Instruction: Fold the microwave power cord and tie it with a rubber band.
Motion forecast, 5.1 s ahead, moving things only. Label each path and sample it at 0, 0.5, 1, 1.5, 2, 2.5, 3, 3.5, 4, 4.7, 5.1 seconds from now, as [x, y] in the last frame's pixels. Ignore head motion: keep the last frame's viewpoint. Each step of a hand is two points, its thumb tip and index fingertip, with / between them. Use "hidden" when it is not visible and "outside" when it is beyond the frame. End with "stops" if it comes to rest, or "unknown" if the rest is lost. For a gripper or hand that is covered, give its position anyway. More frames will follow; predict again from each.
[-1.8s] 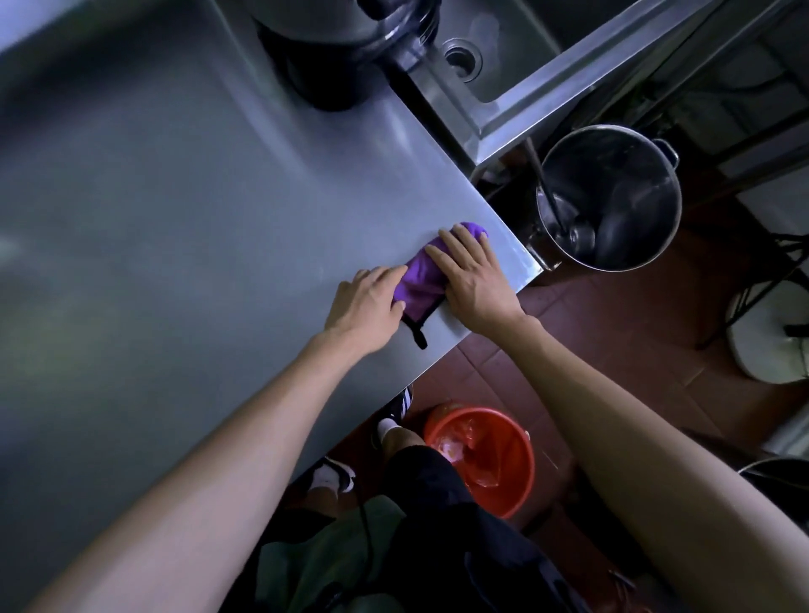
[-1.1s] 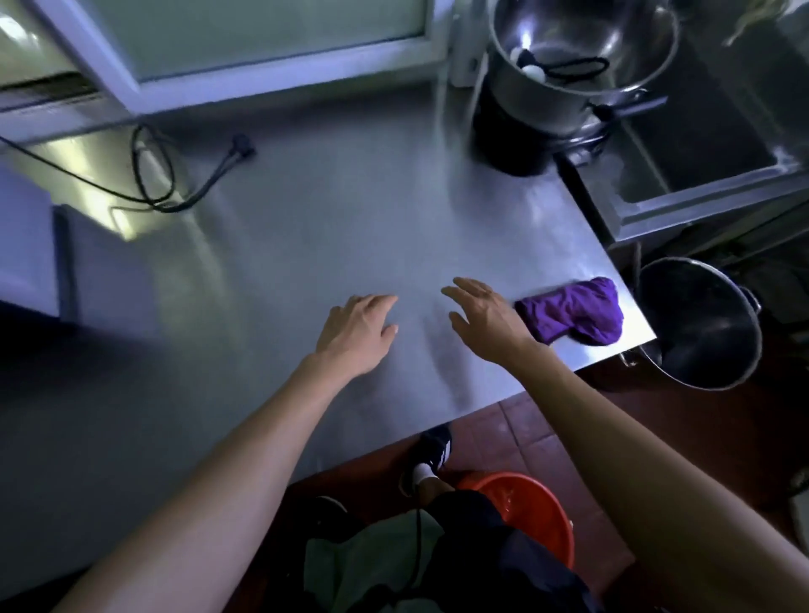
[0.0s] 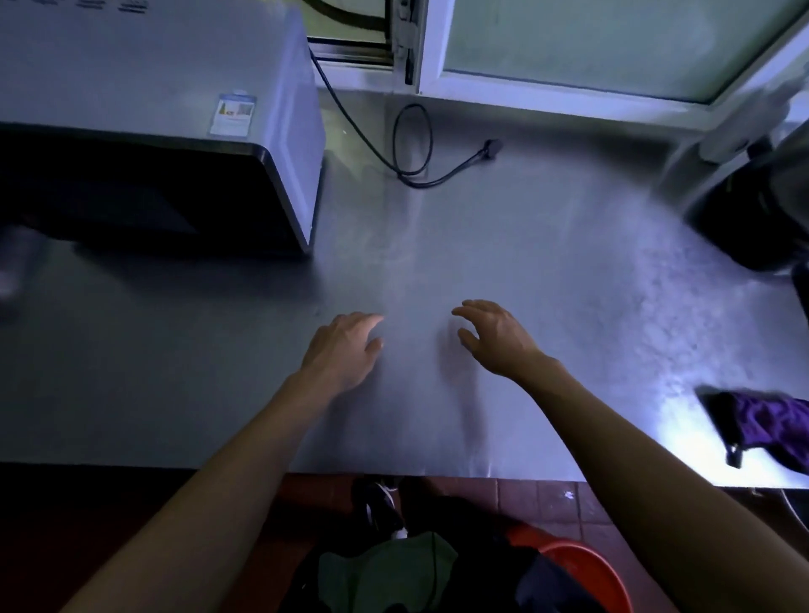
black microwave power cord: [410, 164] [410, 164] [411, 167] [422, 182] [421, 164] [395, 171] [383, 178] [384, 153] [468, 83] [471, 17] [477, 16]
left hand: [378, 337]/[377, 314] [409, 234]/[405, 218] [399, 215]/[396, 206] [400, 229]/[397, 219] [407, 201]/[404, 223] [367, 197]/[383, 193] [344, 200]/[360, 192] [357, 191]/[342, 168] [412, 142]/[416, 119] [464, 77]/[458, 27] [459, 52]/[470, 63]
right hand: [464, 329]/[459, 310] [471, 217]/[465, 198] [439, 188]/[430, 184] [448, 221]/[449, 223] [427, 246]/[428, 244] [459, 228]/[473, 197] [447, 190]/[453, 187] [458, 158]/[462, 150] [550, 64]/[552, 59] outside outside

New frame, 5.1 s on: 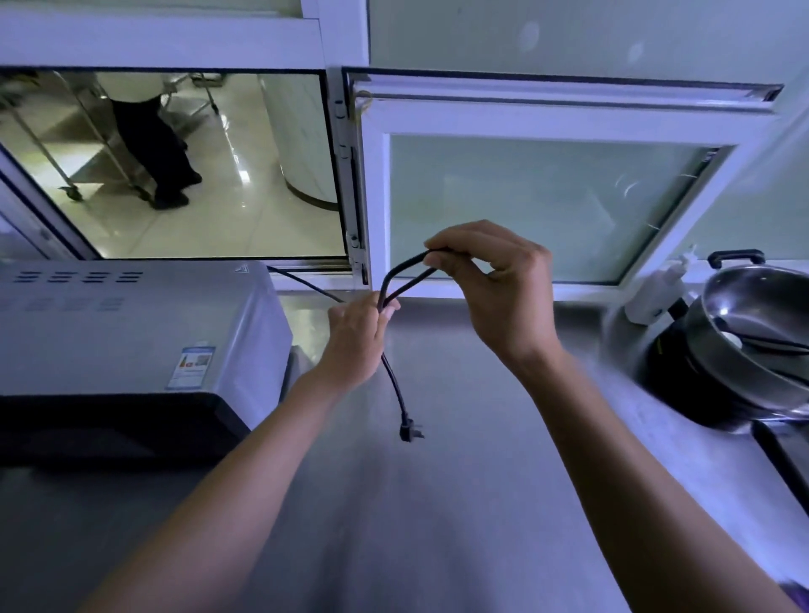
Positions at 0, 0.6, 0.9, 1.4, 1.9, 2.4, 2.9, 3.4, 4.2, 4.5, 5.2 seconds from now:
black microwave power cord: [386, 293] [402, 320] [385, 332] [365, 323] [372, 281] [345, 297] [342, 294] [339, 297] [339, 306] [339, 306] [352, 300]
left hand: [381, 305]/[393, 309] [371, 330]/[374, 335] [370, 335]/[371, 338] [352, 332]/[336, 341] [346, 297]/[345, 312] [326, 284]/[342, 277] [325, 283]/[339, 271] [330, 283]/[342, 294] [338, 290]/[353, 289] [337, 288]/[350, 295] [335, 312]/[337, 284]
right hand: [439, 252]/[435, 249] [471, 344]/[463, 313] [420, 339]/[401, 304] [399, 316]/[395, 319] [425, 297]/[408, 298] [367, 301]/[362, 311] [328, 315]/[347, 306] [329, 309]/[344, 304] [328, 308]/[345, 297] [330, 306]/[344, 297] [350, 301]/[364, 297]

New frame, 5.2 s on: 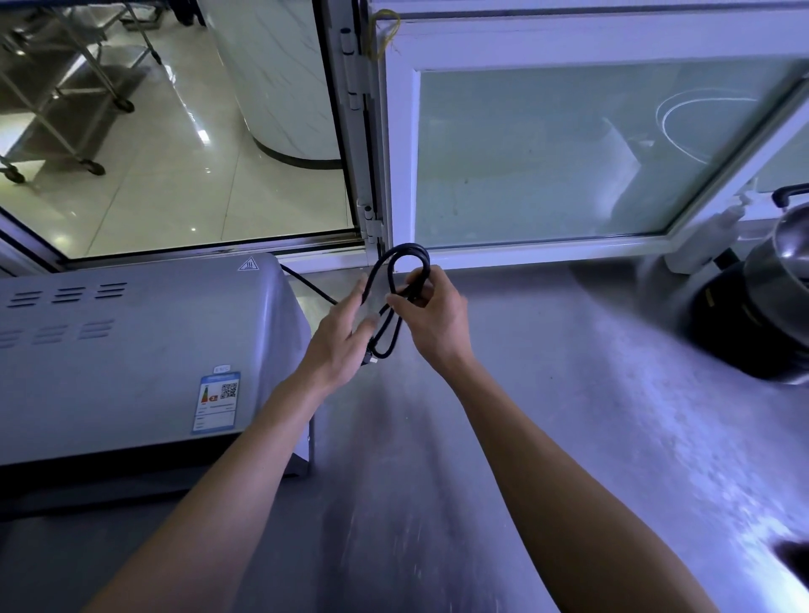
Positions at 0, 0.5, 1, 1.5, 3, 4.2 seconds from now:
black microwave power cord: [393, 293] [368, 296] [367, 284] [363, 278] [320, 160] [338, 256]
yellow rubber band: [384, 27] [384, 27] [384, 27] [384, 27] [381, 20] [426, 235]
left hand: [374, 310]/[370, 275] [369, 309]/[369, 333] [376, 303]/[377, 316] [360, 297]/[369, 308] [318, 180]/[332, 198] [335, 276]/[347, 290]
right hand: [394, 296]/[410, 290] [375, 287]/[383, 285] [375, 273]/[388, 273] [380, 269]/[390, 272] [396, 34]/[405, 16] [436, 218]/[428, 231]

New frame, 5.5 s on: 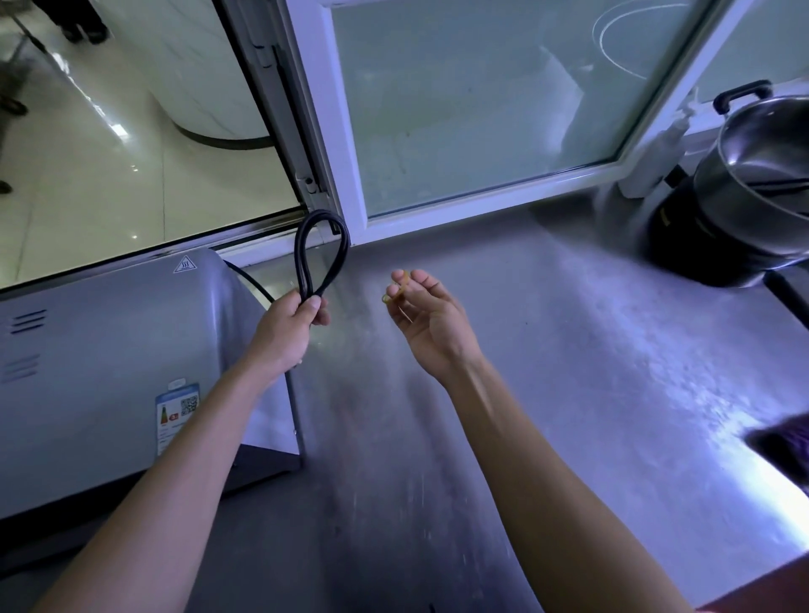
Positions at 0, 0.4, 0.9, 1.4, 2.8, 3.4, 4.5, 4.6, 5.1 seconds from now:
black microwave power cord: [313, 278] [316, 279] [317, 279] [328, 284] [334, 268] [320, 264] [315, 256] [318, 254] [358, 300]
yellow rubber band: [394, 293] [396, 285] [392, 285] [387, 266] [322, 279] [310, 280] [348, 291] [352, 293] [390, 311]
left hand: [311, 296]/[325, 307] [313, 296]/[327, 305] [315, 298]/[327, 307] [316, 303]/[322, 320] [322, 294]/[326, 310] [311, 286]/[322, 302] [308, 280]/[319, 294] [311, 279]/[321, 290] [336, 309]/[347, 301]
right hand: [400, 291]/[409, 278] [401, 286]/[405, 266] [391, 279]/[396, 286] [372, 272]/[383, 256] [323, 287]/[326, 291] [343, 314]/[330, 313] [396, 280]/[352, 276] [394, 277]/[350, 277] [410, 254]/[376, 282]

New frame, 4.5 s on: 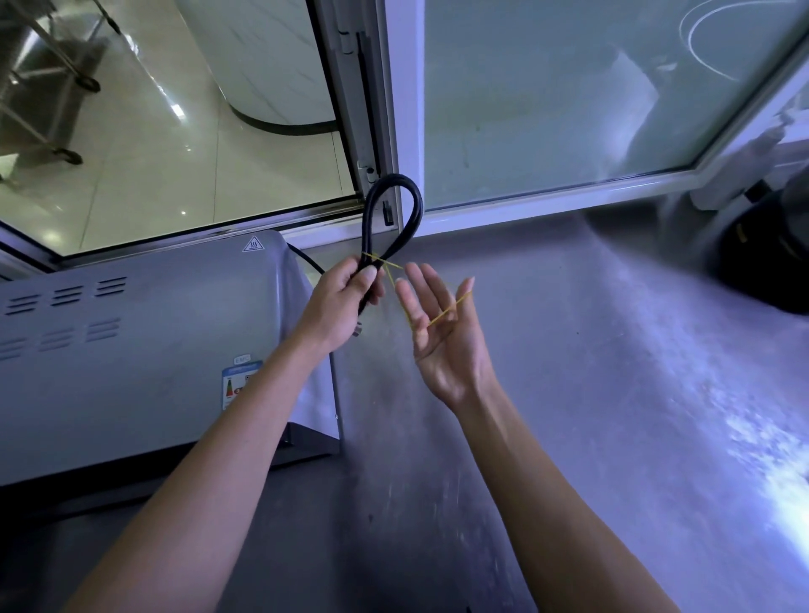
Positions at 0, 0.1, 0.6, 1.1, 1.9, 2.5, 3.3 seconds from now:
black microwave power cord: [379, 246] [383, 245] [416, 294] [409, 316] [403, 316] [412, 303] [391, 303]
yellow rubber band: [411, 284] [414, 287] [452, 308] [425, 312] [409, 316] [414, 303] [390, 302]
left hand: [370, 270]/[379, 284] [373, 269]/[383, 281] [394, 301]/[404, 294] [397, 315]/[401, 312] [396, 316]/[400, 310] [392, 311]/[401, 301] [372, 313]/[380, 303]
right hand: [461, 278]/[415, 270] [459, 274]/[412, 270] [480, 253]/[438, 278] [434, 298]/[429, 320] [429, 310]/[425, 318] [440, 323]/[435, 282] [419, 317]/[411, 289]

